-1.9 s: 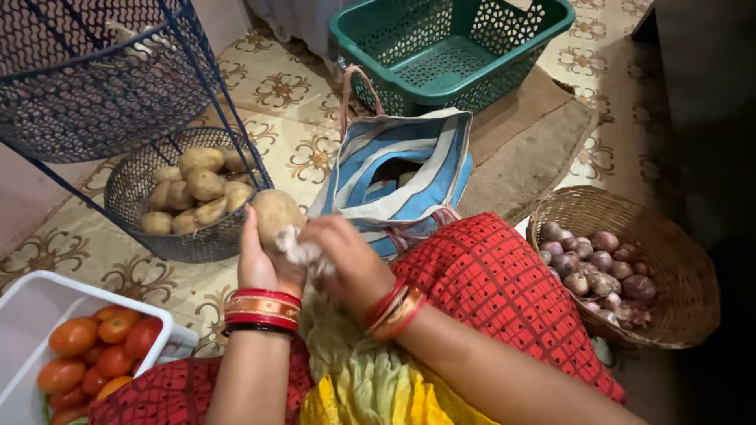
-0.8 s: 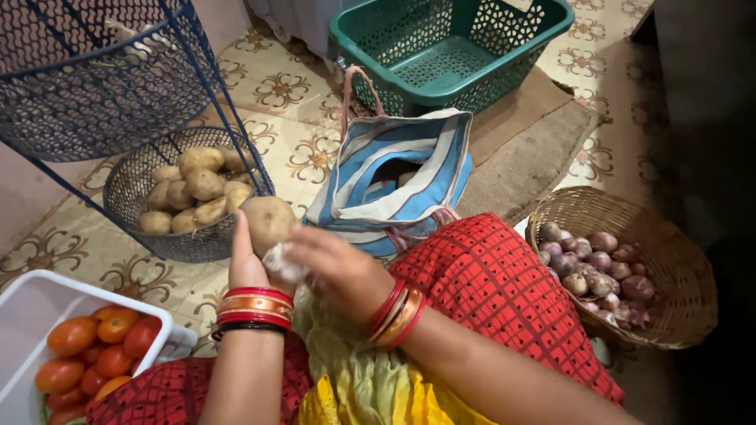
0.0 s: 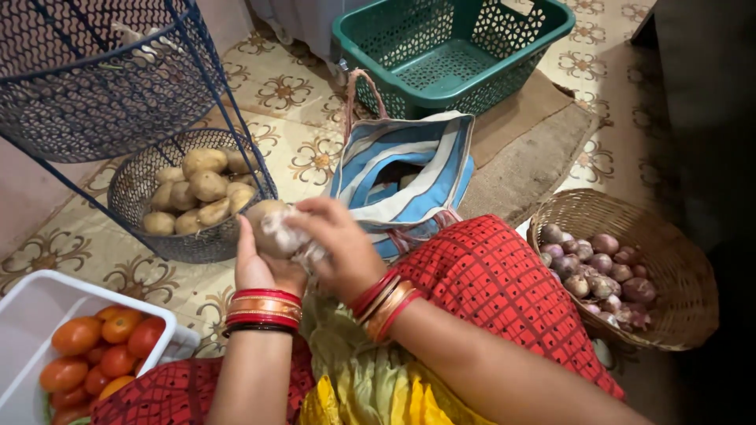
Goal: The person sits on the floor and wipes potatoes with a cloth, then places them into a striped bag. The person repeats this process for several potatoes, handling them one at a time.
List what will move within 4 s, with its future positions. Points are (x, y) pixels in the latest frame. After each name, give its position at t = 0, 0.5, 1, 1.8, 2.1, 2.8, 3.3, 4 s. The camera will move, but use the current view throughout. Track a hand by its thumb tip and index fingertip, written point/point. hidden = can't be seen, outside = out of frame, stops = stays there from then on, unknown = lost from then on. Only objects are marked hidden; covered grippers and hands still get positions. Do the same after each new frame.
large brown potato: (269, 228) (280, 222) (281, 224) (305, 227) (300, 217) (275, 226) (286, 211) (298, 230)
white patterned cloth: (292, 240) (319, 235) (327, 236) (338, 236) (341, 230) (320, 240) (327, 235) (315, 230)
left hand: (235, 219)/(275, 208) (256, 210)/(281, 201) (289, 221)/(271, 199) (327, 240)/(301, 206) (315, 219)/(296, 199) (265, 214)/(271, 204) (255, 203)/(282, 198) (279, 209)/(294, 202)
right hand: (315, 253)/(288, 217) (330, 235)/(313, 205) (340, 236)/(324, 200) (353, 231)/(330, 201) (348, 221)/(335, 189) (330, 256)/(325, 217) (335, 243)/(327, 203) (339, 231)/(309, 201)

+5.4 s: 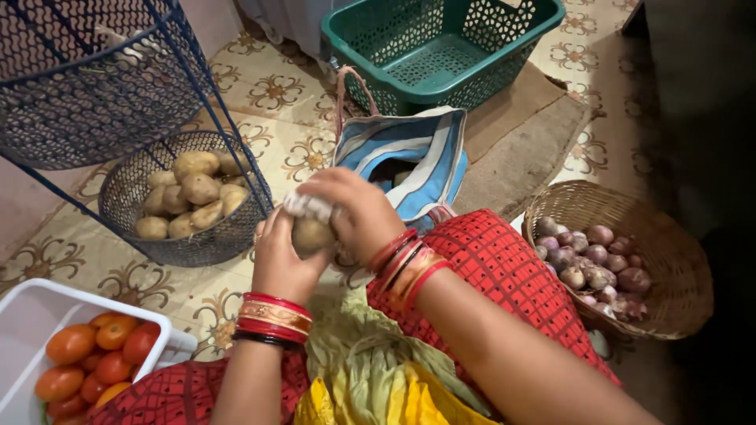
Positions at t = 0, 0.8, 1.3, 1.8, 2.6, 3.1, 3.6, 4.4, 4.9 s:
large brown potato: (311, 231) (287, 228) (277, 240) (282, 237) (253, 226) (259, 228) (258, 229) (267, 226) (267, 224)
white patterned cloth: (312, 208) (316, 233) (290, 237) (303, 218) (280, 259) (287, 258) (283, 265) (300, 234) (299, 238)
left hand: (329, 247)/(304, 200) (285, 215)/(277, 205) (253, 210)/(274, 204) (258, 209)/(272, 196) (213, 219)/(261, 205) (219, 221)/(266, 208) (225, 224)/(267, 210) (235, 210)/(260, 203) (237, 205)/(263, 199)
right hand: (337, 212)/(304, 187) (325, 218)/(308, 199) (304, 245)/(284, 206) (316, 219)/(311, 188) (308, 267)/(277, 251) (319, 263)/(288, 250) (315, 275)/(279, 257) (318, 228)/(295, 198) (312, 231)/(294, 204)

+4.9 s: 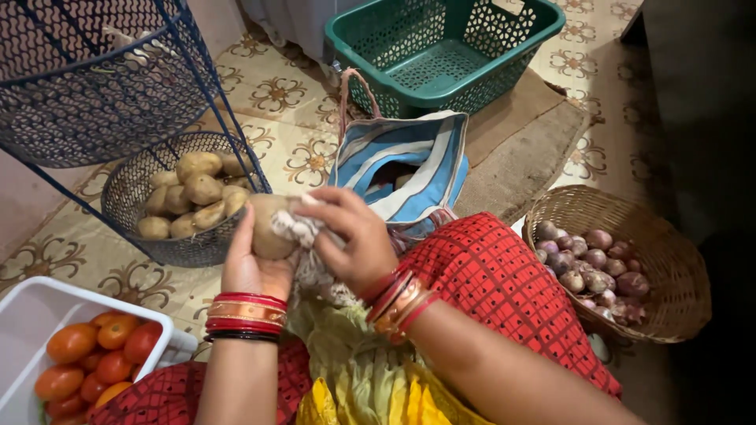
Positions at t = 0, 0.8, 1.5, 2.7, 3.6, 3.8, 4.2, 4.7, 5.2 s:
large brown potato: (272, 226) (271, 223) (271, 221) (286, 230) (308, 229) (304, 232) (310, 225) (299, 222) (305, 221)
white patterned cloth: (305, 240) (287, 246) (311, 246) (313, 240) (340, 248) (321, 237) (343, 249) (335, 250) (339, 242)
left hand: (243, 206)/(268, 201) (244, 212)/(273, 205) (240, 204)/(266, 200) (314, 248)/(289, 204) (328, 243)/(306, 210) (328, 246)/(302, 209) (329, 239)/(303, 198) (313, 229)/(283, 192) (327, 230)/(304, 206)
right hand: (318, 233)/(300, 206) (310, 255)/(286, 231) (330, 245)/(312, 217) (333, 240)/(308, 204) (348, 208)/(334, 198) (338, 226)/(313, 201) (347, 205)/(333, 202) (339, 212)/(322, 205) (345, 206)/(339, 196)

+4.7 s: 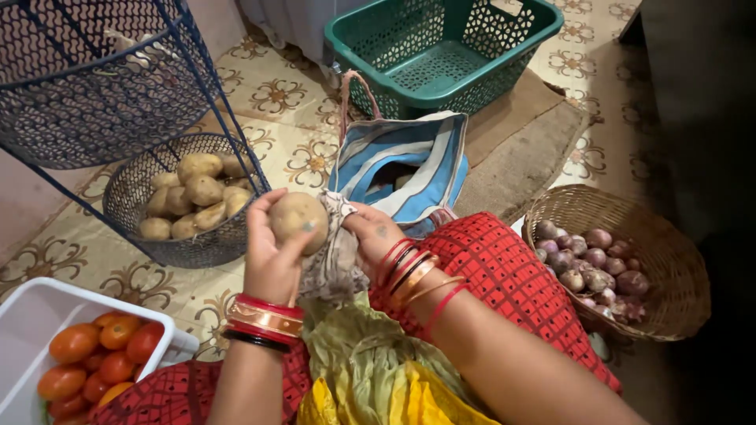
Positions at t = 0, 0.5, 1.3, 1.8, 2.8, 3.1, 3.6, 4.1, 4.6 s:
large brown potato: (298, 222) (304, 220) (311, 226) (287, 216) (278, 216) (311, 227) (286, 222) (287, 221) (294, 216)
white patterned cloth: (334, 249) (338, 242) (340, 237) (323, 242) (318, 248) (343, 240) (317, 241) (324, 237) (324, 233)
left hand: (311, 228)/(282, 192) (325, 230)/(303, 206) (310, 226)/(309, 216) (278, 214)/(276, 207) (260, 210)/(276, 203) (302, 227)/(303, 219) (262, 211)/(285, 206) (260, 211)/(286, 210) (270, 208)/(294, 208)
right hand: (337, 212)/(321, 204) (344, 205)/(338, 195) (342, 205)/(333, 198) (340, 233)/(319, 204) (330, 239)/(318, 214) (349, 212)/(335, 190) (337, 237)/(316, 214) (336, 228)/(326, 205) (335, 225)/(320, 201)

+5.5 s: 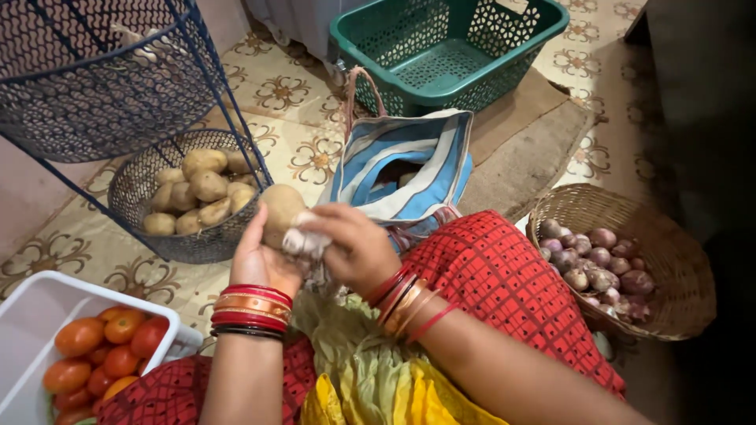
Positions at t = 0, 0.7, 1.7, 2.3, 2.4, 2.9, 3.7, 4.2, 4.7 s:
large brown potato: (281, 216) (223, 216) (161, 233) stops
white patterned cloth: (306, 244) (264, 244) (311, 240) (401, 232) (400, 235) (398, 249) (375, 282) (376, 286) (394, 274)
blue and white striped bag: (399, 177) (399, 177) (399, 177) (399, 177) (399, 177) (406, 185) (388, 191) (387, 193) (394, 184)
left hand: (259, 207)/(288, 203) (213, 211)/(235, 202) (274, 218)/(269, 202) (356, 224)/(352, 201) (365, 219)/(363, 199) (384, 227)/(392, 196) (395, 238)/(382, 179) (403, 210)/(400, 174) (414, 207)/(431, 178)
right hand: (329, 245)/(306, 220) (283, 244)/(257, 219) (323, 223)/(312, 206) (425, 199)/(416, 186) (420, 203)/(412, 190) (415, 225)/(408, 211) (427, 242)/(430, 227) (441, 216)/(436, 208) (437, 224)/(439, 190)

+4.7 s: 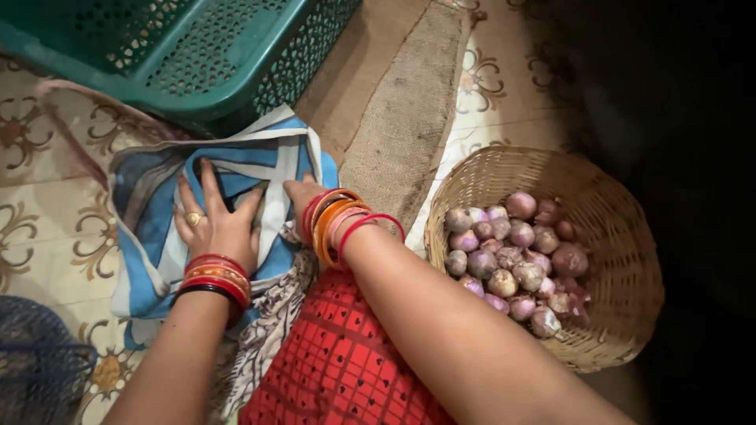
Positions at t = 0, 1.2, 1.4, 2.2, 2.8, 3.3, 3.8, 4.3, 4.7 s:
white patterned cloth: (272, 319) (265, 333) (269, 330) (254, 257) (156, 347) (92, 360) (41, 398) (97, 385) outside
small pale potato: hidden (248, 251) (243, 250) (213, 215) (139, 292) (118, 375) (83, 383) (57, 379) (30, 391)
left hand: (260, 232)/(264, 189) (257, 249)/(241, 222) (248, 257)/(235, 240) (215, 215)/(209, 209) (126, 309)/(139, 288) (92, 385)/(102, 347) (44, 397)/(68, 366) (17, 404)/(37, 377) (6, 410)/outside
right hand: (300, 236)/(288, 191) (291, 213)/(294, 191) (287, 200)/(321, 174) (249, 221)/(248, 205) (166, 330)/(110, 306) (113, 359)/(60, 342) (74, 392)/outside (56, 353)/(28, 341) (66, 423)/outside

